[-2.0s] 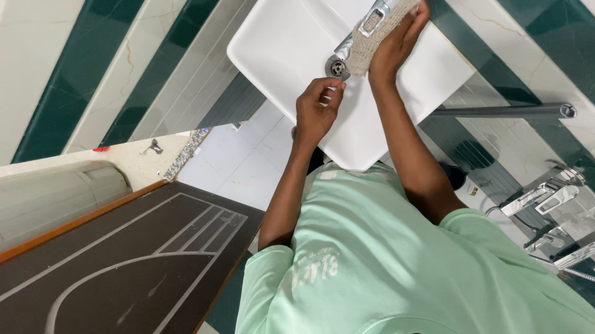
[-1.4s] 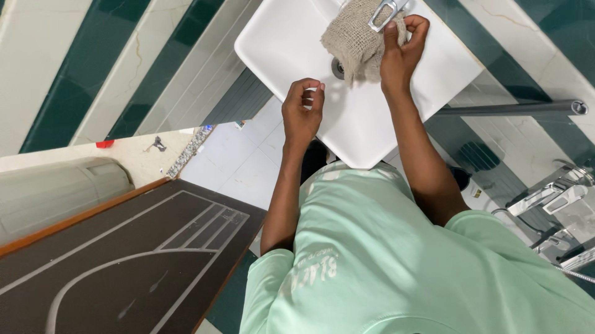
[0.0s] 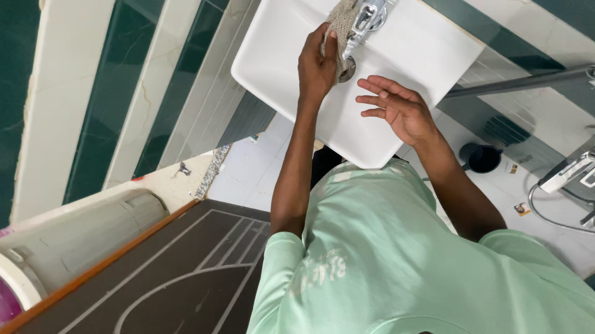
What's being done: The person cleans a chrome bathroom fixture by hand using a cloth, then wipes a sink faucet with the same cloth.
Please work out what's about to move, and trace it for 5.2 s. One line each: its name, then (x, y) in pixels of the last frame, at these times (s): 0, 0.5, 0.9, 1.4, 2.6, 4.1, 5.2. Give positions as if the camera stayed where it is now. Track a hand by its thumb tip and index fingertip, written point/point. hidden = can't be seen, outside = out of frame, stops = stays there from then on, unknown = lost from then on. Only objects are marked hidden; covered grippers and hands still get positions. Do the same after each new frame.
beige knitted cloth: (341, 25) (338, 46) (346, 84) (340, 92) (319, 129) (358, 175) (511, 130)
left hand: (333, 34)/(331, 24) (340, 24)/(343, 12) (343, 53)/(347, 68) (325, 61)/(344, 70) (319, 108)/(323, 122) (347, 161)/(350, 158) (517, 122)/(501, 101)
right hand: (385, 94)/(370, 78) (399, 87)/(384, 77) (391, 81)/(375, 74) (395, 83)/(380, 76) (313, 158)/(316, 90) (367, 160)/(378, 163) (533, 111)/(534, 110)

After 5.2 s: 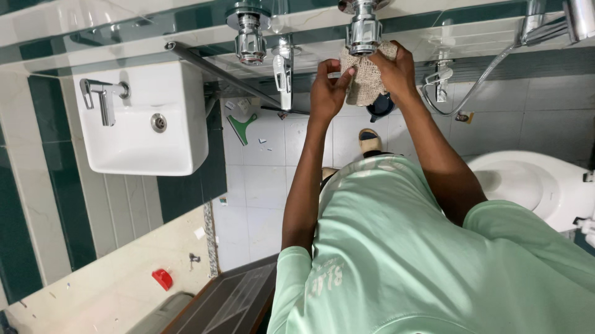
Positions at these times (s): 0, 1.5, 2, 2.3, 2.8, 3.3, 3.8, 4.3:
beige knitted cloth: (365, 76) (347, 73) (359, 79) (355, 82) (363, 76) (372, 57) (367, 73) (368, 61)
left hand: (357, 71)/(340, 60) (344, 76)/(344, 84) (343, 62)/(334, 51) (343, 63)/(342, 62) (349, 53)/(343, 50) (378, 53)/(368, 50) (368, 102)/(375, 67) (369, 104)/(369, 75)
right hand: (370, 50)/(375, 45) (345, 61)/(372, 34) (346, 56)/(368, 44) (351, 55)/(358, 55) (363, 54)/(377, 56) (386, 42)/(373, 58) (375, 95)/(377, 84) (369, 64)/(376, 45)

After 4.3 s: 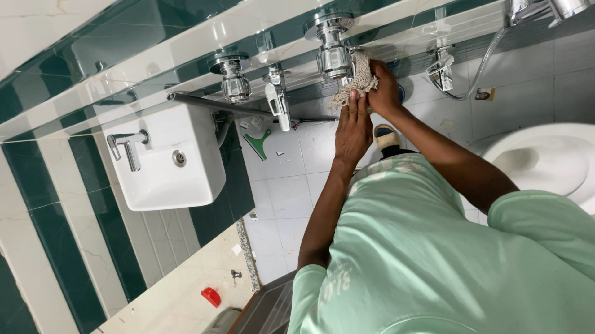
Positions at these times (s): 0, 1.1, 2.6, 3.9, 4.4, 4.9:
beige knitted cloth: (358, 79) (340, 115) (337, 123) (389, 158) (400, 158) (462, 133)
left hand: (367, 119)/(361, 93) (331, 134)/(331, 128) (330, 123)/(336, 133) (381, 159)/(381, 163) (383, 161)/(381, 163) (413, 135)/(411, 137)
right hand: (360, 81)/(364, 62) (341, 98)/(342, 84) (334, 104)/(348, 80) (389, 148)/(392, 137) (408, 153)/(425, 142) (469, 142)/(497, 132)

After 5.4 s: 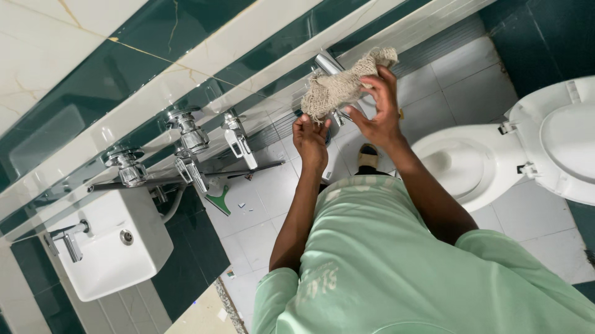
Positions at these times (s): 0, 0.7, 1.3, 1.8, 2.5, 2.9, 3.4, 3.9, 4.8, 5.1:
beige knitted cloth: (346, 85) (352, 104) (334, 153) (334, 158) (323, 174) (330, 168) (328, 178) (313, 194) (329, 182) (318, 190)
chrome handheld bidet sprayer: (328, 67) (328, 67) (338, 134) (337, 133) (338, 143) (332, 128) (330, 124) (325, 139) (353, 157) (340, 172)
left hand: (304, 118)/(309, 118) (349, 135)/(327, 100) (350, 170)/(343, 147) (340, 174)/(330, 148) (333, 174)/(327, 156) (343, 177)/(343, 165) (333, 180)/(342, 167) (333, 186)/(332, 156) (332, 180)/(330, 176) (346, 193)/(340, 166)
right hand: (348, 108)/(364, 79) (344, 111)/(372, 88) (323, 159)/(354, 130) (325, 161)/(347, 134) (332, 172)/(340, 144) (327, 168)/(349, 142) (340, 179)/(335, 158) (327, 210)/(322, 190) (336, 189)/(357, 167) (324, 197)/(345, 177)

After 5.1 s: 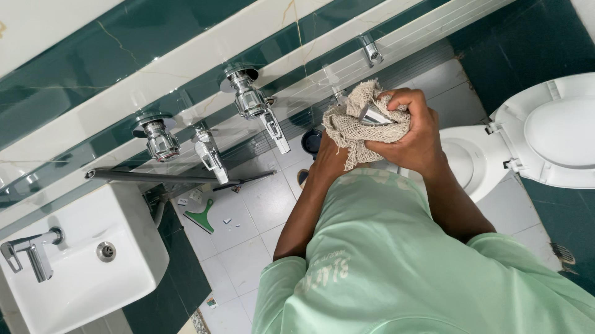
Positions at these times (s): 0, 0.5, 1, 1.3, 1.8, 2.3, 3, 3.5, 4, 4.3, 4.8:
beige knitted cloth: (361, 127) (353, 128) (365, 124) (349, 130) (379, 121) (375, 121) (384, 130) (395, 122) (383, 134) (417, 112) (397, 128)
chrome handheld bidet sprayer: (376, 115) (373, 117) (369, 120) (366, 122) (397, 114) (401, 107) (402, 94) (383, 92) (395, 102) (413, 100) (412, 112)
left hand: (369, 155)/(362, 126) (366, 152)/(364, 132) (365, 153)/(362, 135) (363, 152)/(360, 134) (373, 152)/(368, 134) (369, 152)/(366, 138) (367, 151)/(366, 140) (369, 153)/(368, 144) (360, 154)/(356, 154) (373, 152)/(367, 152) (372, 153)/(369, 144)
right hand: (364, 138)/(394, 102) (363, 141)/(380, 111) (372, 107)/(383, 108) (352, 144)/(379, 115) (377, 129)/(416, 106) (373, 127)/(416, 96) (396, 126)/(409, 112) (405, 125)/(438, 93) (395, 130)/(407, 104) (413, 117)/(447, 82) (403, 128)/(425, 101)

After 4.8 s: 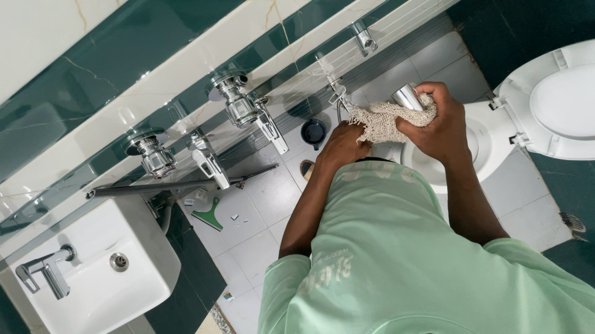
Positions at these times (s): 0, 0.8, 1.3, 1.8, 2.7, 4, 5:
beige knitted cloth: (390, 120) (395, 74) (397, 65) (381, 61) (406, 76) (346, 78) (330, 80)
chrome handheld bidet sprayer: (407, 99) (414, 36) (418, 28) (394, 23) (420, 10) stops
left hand: (369, 143)/(365, 134) (403, 118)/(403, 106) (413, 111)/(414, 105) (402, 97)/(400, 94) (419, 114)/(410, 119) (342, 100)/(344, 100) (324, 103)/(318, 104)
right hand: (397, 119)/(418, 89) (403, 56)/(420, 29) (401, 47)/(421, 17) (384, 44)/(397, 14) (409, 65)/(420, 42) (363, 79)/(367, 62) (343, 62)/(353, 65)

